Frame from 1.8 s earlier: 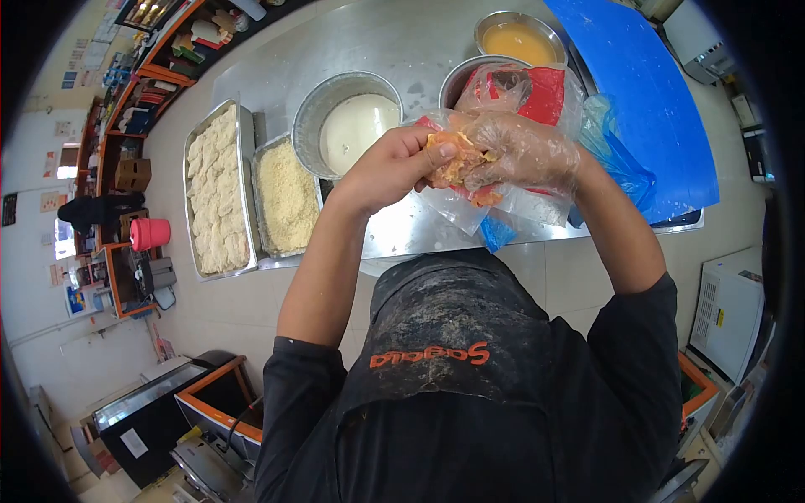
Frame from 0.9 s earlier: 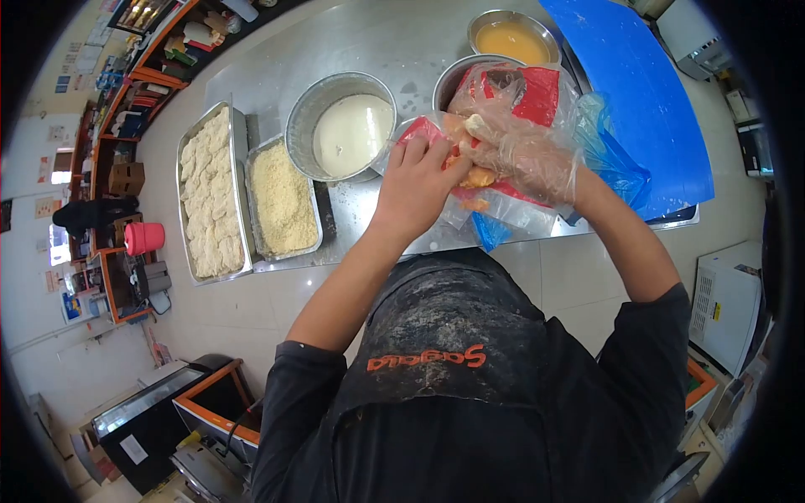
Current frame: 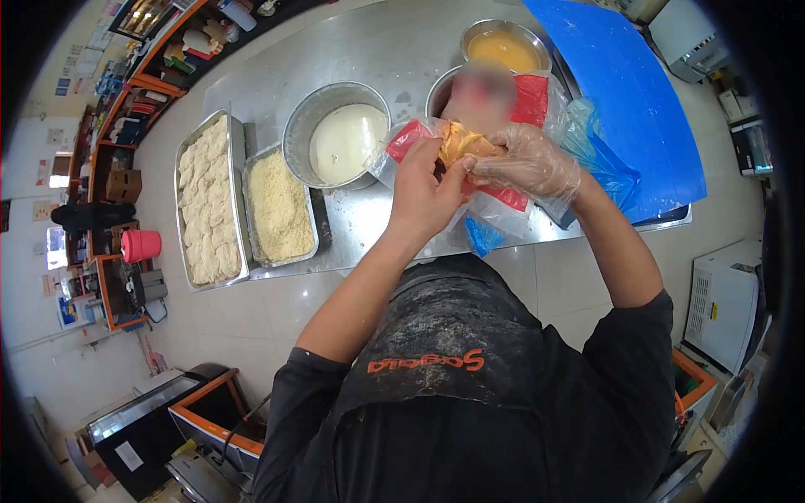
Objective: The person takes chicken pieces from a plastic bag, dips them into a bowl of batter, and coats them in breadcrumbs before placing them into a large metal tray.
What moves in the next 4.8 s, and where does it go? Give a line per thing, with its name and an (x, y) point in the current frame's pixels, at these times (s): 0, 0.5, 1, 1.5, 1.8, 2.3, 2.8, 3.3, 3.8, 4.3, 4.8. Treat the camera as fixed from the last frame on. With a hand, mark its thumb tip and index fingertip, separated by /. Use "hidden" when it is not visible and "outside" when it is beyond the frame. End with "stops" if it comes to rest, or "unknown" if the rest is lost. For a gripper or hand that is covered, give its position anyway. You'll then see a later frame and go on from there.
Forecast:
chicken piece: (468, 145) (482, 139) (503, 150) (505, 159) (511, 158) (468, 134) (326, 141) (330, 139) (335, 157) (288, 124) (309, 135)
left hand: (464, 164)/(456, 151) (466, 145)/(457, 137) (376, 243)/(370, 231) (378, 387)/(371, 395) (361, 353)/(360, 362) (337, 352)/(339, 360) (298, 341)/(302, 348) (295, 354)/(299, 358) (287, 345)/(293, 352) stops
right hand: (477, 168)/(461, 134) (494, 175)/(507, 165) (494, 134)/(472, 124) (514, 143)/(524, 143) (518, 131)/(531, 133) (475, 115)/(491, 109) (332, 121)/(344, 115) (329, 126)/(343, 129) (328, 166)/(344, 158) (278, 114)/(306, 107) (304, 124)/(317, 116)

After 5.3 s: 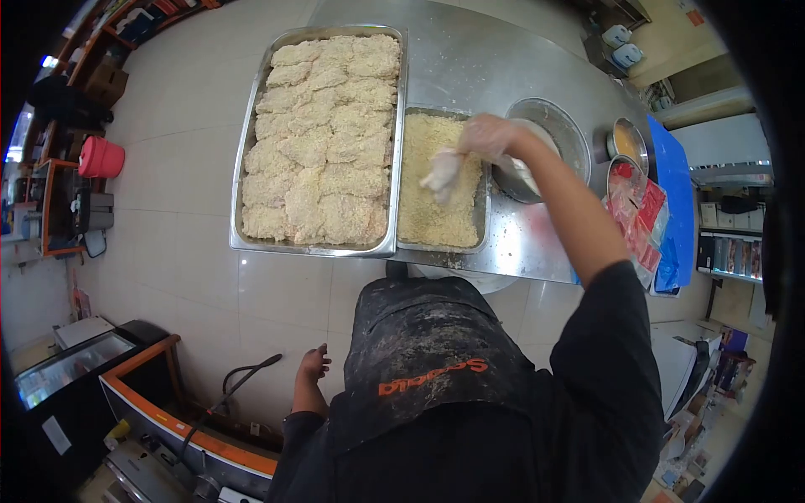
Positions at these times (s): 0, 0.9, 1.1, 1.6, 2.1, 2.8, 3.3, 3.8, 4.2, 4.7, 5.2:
left hand: (325, 345)/(327, 353) (332, 346)/(332, 353) (326, 331)/(323, 337) (333, 352)/(331, 360) (332, 359)/(335, 367) (324, 344)/(327, 352) (335, 352)/(339, 358) (331, 339)/(334, 347) (330, 333)/(333, 341) (318, 356)/(321, 365) (327, 341)/(330, 348)
right hand: (471, 158)/(467, 149) (434, 216)/(464, 169) (429, 225)/(458, 197) (416, 176)/(416, 132) (436, 148)/(444, 127) (426, 156)/(432, 135) (444, 168)/(450, 148) (436, 216)/(466, 178) (446, 196)/(461, 173) (411, 193)/(446, 146) (410, 191)/(431, 142)

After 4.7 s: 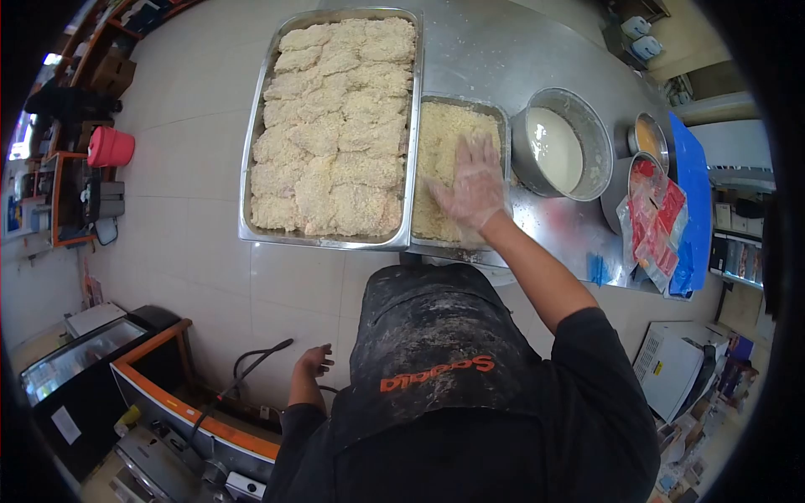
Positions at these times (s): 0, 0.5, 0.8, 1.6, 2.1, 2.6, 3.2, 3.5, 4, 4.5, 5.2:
chicken piece: (459, 152) (456, 151) (454, 150) (362, 11) (361, 24) (379, 23) stops
left hand: (329, 345)/(332, 354) (338, 330)/(341, 337) (340, 336)/(344, 343) (341, 336)/(346, 343) (354, 346)/(358, 355) (353, 353)/(354, 351) (369, 311)/(364, 306) (411, 306)/(405, 310) (444, 383)/(441, 381) (457, 357)/(460, 353) (494, 338)/(493, 332)
right hand: (427, 185)/(464, 136) (425, 182)/(448, 130) (455, 180)/(458, 156) outside/(369, 4) (375, 36)/(385, 24) (373, 45)/(369, 37) (702, 214)/(700, 199) (649, 198)/(648, 192) (645, 202)/(644, 190) (638, 183)/(638, 179) (660, 210)/(657, 202)

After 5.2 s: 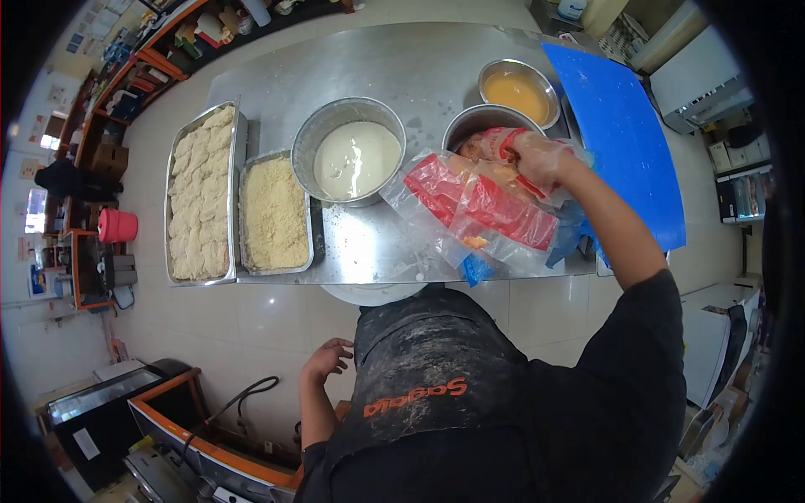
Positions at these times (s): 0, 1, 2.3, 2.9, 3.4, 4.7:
chicken piece: (513, 152) (525, 134) (510, 173) (517, 169) stops
red and clear plastic bag: (484, 195) (488, 192) (507, 197) stops
left hand: (343, 351)/(351, 346) (345, 349)/(354, 346) (496, 185)/(503, 161) (513, 176)/(510, 171) (514, 154)/(514, 157) (518, 172)/(514, 155)
right hand: (516, 162)/(517, 154) (509, 151)/(508, 145) (523, 197)/(512, 169) (519, 193)/(511, 163) (504, 184)/(510, 152) (518, 194)/(526, 177)

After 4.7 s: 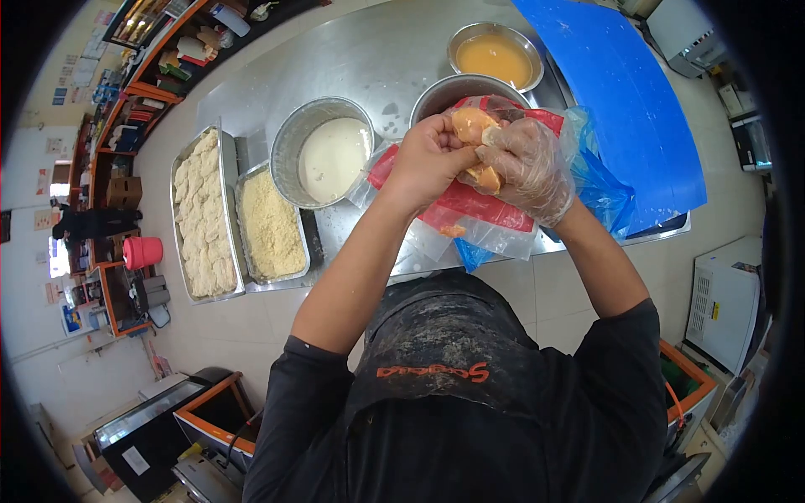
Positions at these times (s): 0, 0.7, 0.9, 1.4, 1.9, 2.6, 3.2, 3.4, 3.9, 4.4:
chicken piece: (477, 141) (484, 136) (476, 131) (461, 123) (460, 123) (453, 138) (450, 130) (463, 131) (467, 141) (478, 145)
left hand: (479, 151)/(476, 131) (462, 139)/(464, 135) (463, 142)/(457, 127) (468, 140)/(457, 126) (458, 150)/(459, 127) (479, 171)/(467, 154) (465, 152)/(469, 153) (459, 151)/(474, 163) (474, 178)/(464, 153) (481, 183)/(471, 154)
right hand: (486, 175)/(487, 156) (476, 160)/(481, 140) (482, 163)/(486, 155) (483, 145)/(490, 144) (475, 147)/(469, 105) (470, 170)/(466, 141) (474, 169)/(468, 129) (493, 156)/(479, 135) (486, 156)/(463, 138) (495, 131)/(494, 118)

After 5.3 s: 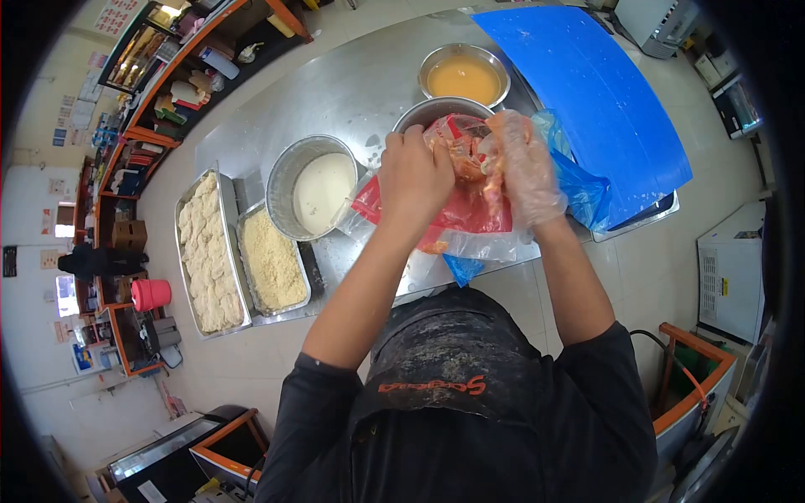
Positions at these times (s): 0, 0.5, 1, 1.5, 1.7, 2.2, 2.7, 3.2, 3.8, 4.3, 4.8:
chicken piece: (491, 157) (434, 171) (403, 176) (425, 196) (435, 201) (442, 214) (440, 209) (432, 184) (431, 195) (455, 188) (452, 193)
left hand: (452, 146)/(424, 136) (435, 214)/(429, 203) (377, 217)/(352, 195) (365, 322)/(356, 315) (366, 332)/(360, 329) (407, 308)/(407, 302) (438, 222)/(446, 233) (425, 261)/(434, 253) (360, 339)/(368, 341) (358, 336)/(362, 340) (349, 337)/(355, 343)
right hand: (509, 112)/(493, 127) (439, 136)/(427, 143) (402, 191)/(396, 155) (434, 198)/(452, 186) (431, 197)/(446, 181) (444, 181)/(453, 177) (437, 207)/(447, 196) (449, 194)/(456, 185) (431, 191)/(430, 190) (487, 177)/(492, 186) (473, 189)/(482, 195)

